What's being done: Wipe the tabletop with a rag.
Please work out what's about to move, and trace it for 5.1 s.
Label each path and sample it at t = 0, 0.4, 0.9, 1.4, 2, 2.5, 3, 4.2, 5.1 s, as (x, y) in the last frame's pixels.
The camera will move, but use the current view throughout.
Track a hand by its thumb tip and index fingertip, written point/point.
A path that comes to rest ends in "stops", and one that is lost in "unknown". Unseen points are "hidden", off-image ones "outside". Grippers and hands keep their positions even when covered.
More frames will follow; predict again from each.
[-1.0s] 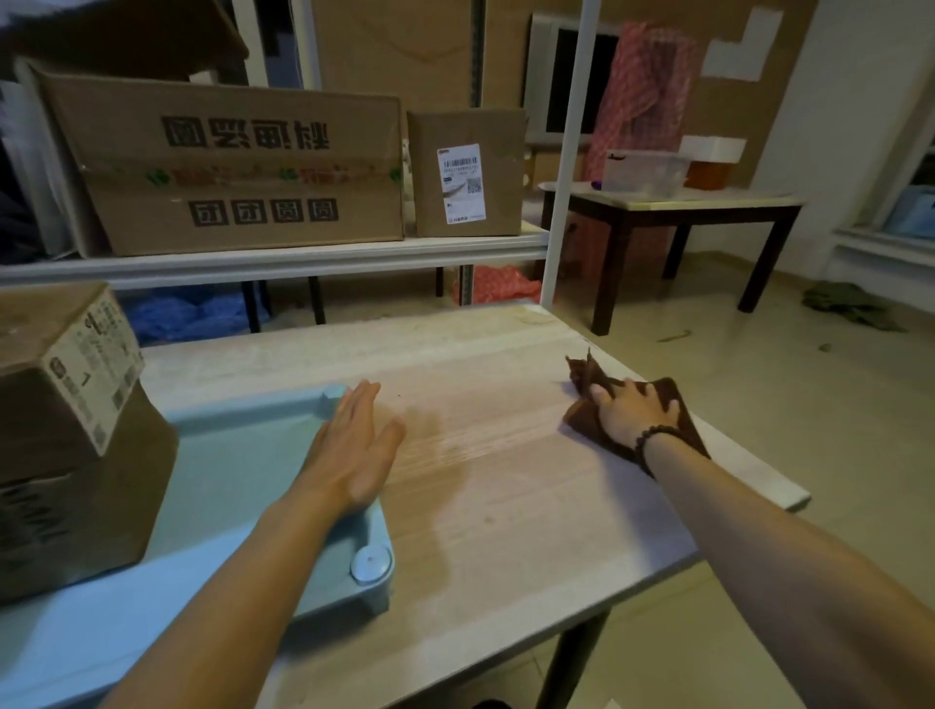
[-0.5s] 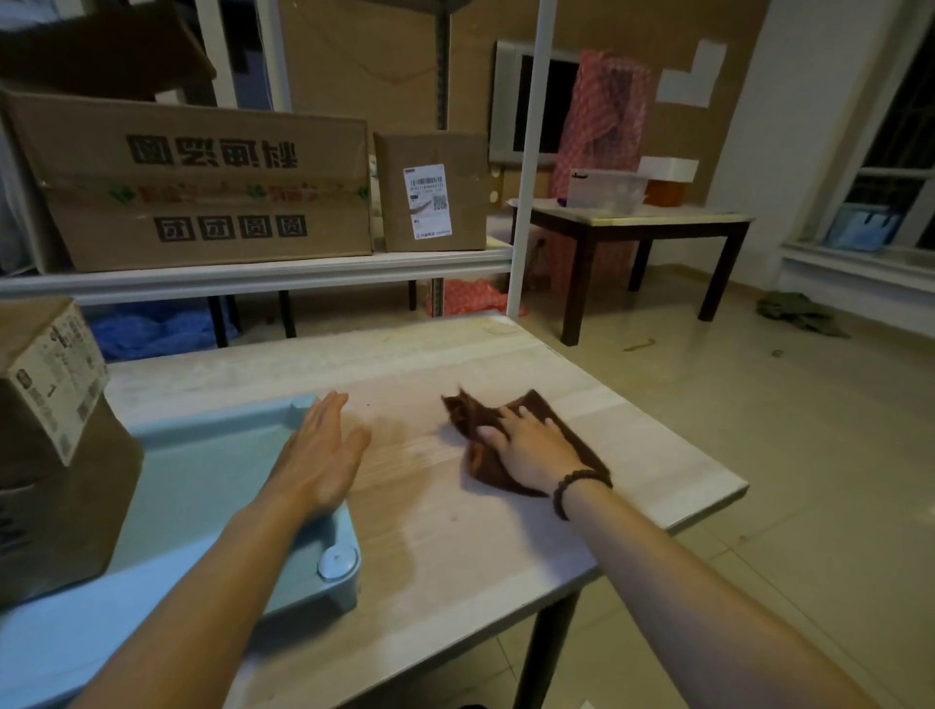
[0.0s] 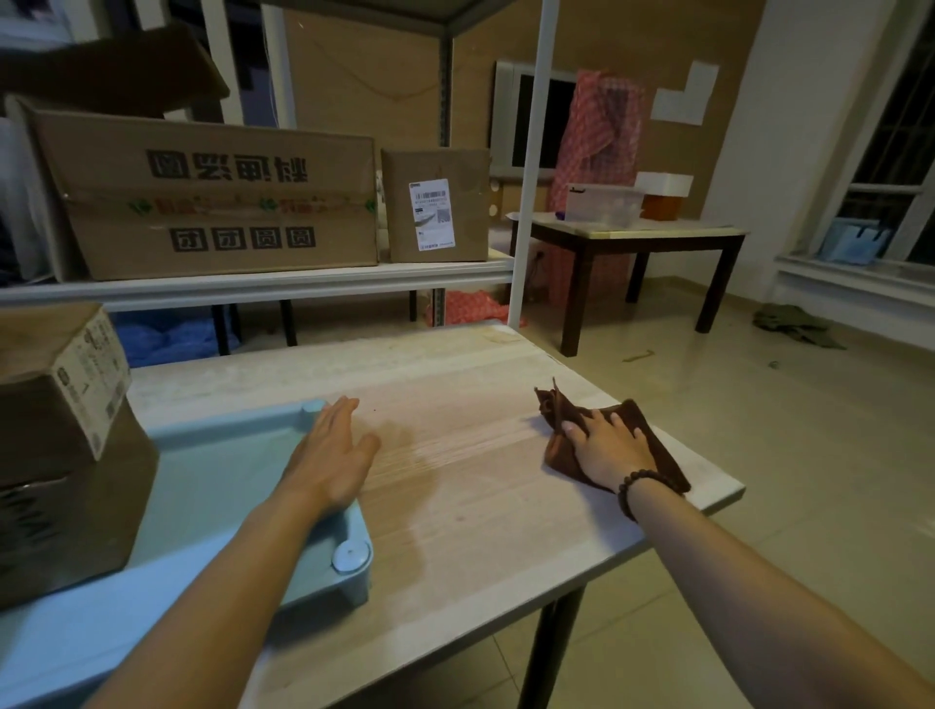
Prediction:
brown rag: (603, 440) (606, 441) (605, 442) (493, 484) (438, 505) (611, 441) (447, 458) (438, 435) (466, 450)
left hand: (374, 431)/(355, 393) (374, 434)/(356, 393) (373, 435)/(357, 396) (374, 436)/(360, 396) (370, 426)/(358, 394) (369, 416)/(359, 395) stops
right hand: (569, 426)/(568, 427) (567, 423)/(570, 428) (567, 420)/(573, 425) (460, 479)/(456, 458) (384, 503)/(380, 484) (572, 423)/(581, 435) (407, 472)/(421, 451) (389, 437)/(400, 410) (442, 448)/(438, 427)

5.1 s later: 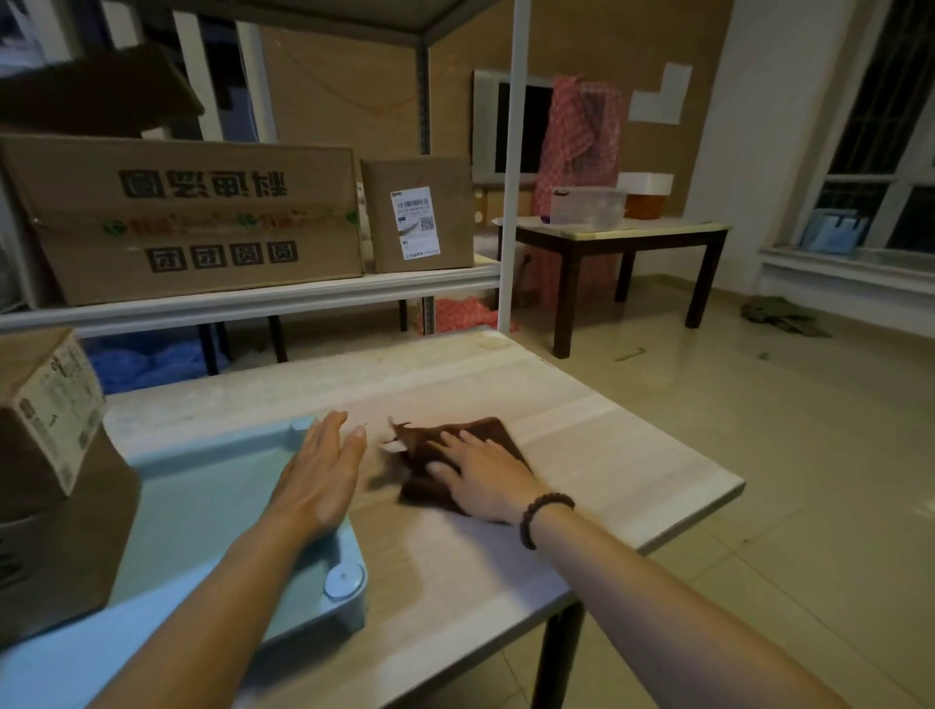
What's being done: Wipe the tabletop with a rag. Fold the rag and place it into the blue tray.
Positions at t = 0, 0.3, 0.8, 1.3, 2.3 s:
brown rag: (460, 460) (599, 441) (561, 461) (475, 506) (277, 435)
left hand: (359, 426)/(345, 405) (359, 426)/(338, 406) (359, 426)/(341, 407) (361, 431)/(339, 399) (216, 446)/(228, 437)
right hand: (436, 459)/(431, 438) (557, 439)/(559, 437) (530, 457)/(528, 448) (438, 487)/(430, 474) (304, 351)/(321, 353)

